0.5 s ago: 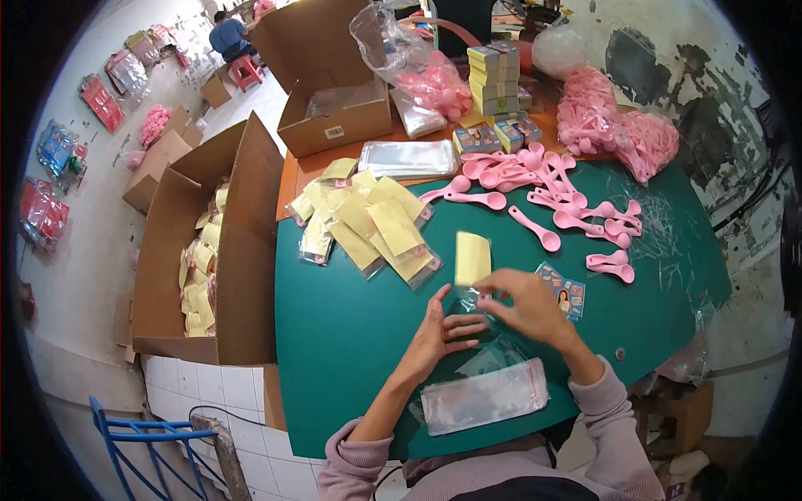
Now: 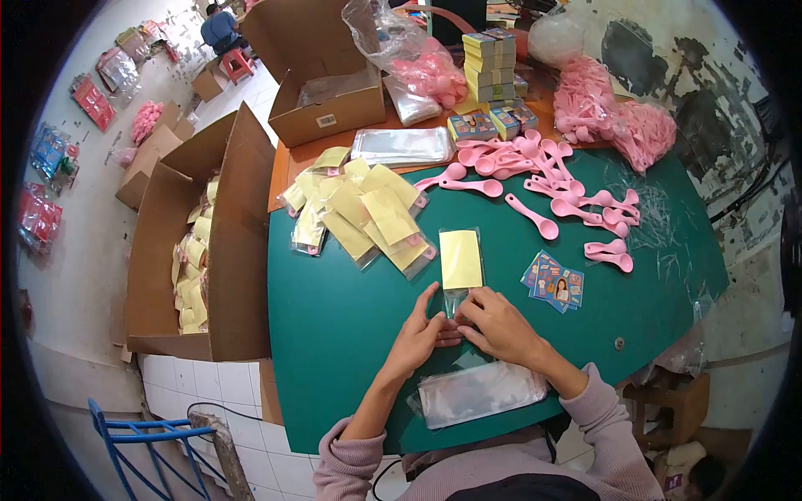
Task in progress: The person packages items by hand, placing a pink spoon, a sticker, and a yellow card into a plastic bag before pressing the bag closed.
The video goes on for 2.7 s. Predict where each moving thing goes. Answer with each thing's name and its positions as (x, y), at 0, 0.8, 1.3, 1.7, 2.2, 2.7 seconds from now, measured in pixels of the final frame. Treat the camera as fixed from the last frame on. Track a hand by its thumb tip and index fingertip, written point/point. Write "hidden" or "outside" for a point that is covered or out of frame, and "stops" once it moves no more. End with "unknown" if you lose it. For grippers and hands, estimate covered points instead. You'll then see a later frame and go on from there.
thin clear adhesive backing strip: hidden hidden hidden (456, 325) (700, 212) hidden
left hand: (442, 314)/(436, 285) (445, 313)/(428, 281) (443, 317)/(437, 288) (451, 320)/(450, 286) (450, 322)/(469, 317) (448, 320)/(457, 309)
right hand: (463, 331)/(463, 318) (462, 348)/(463, 340) (456, 341)/(460, 327) (464, 347)/(467, 338) (644, 208)/(651, 203) (484, 306)/(487, 292)

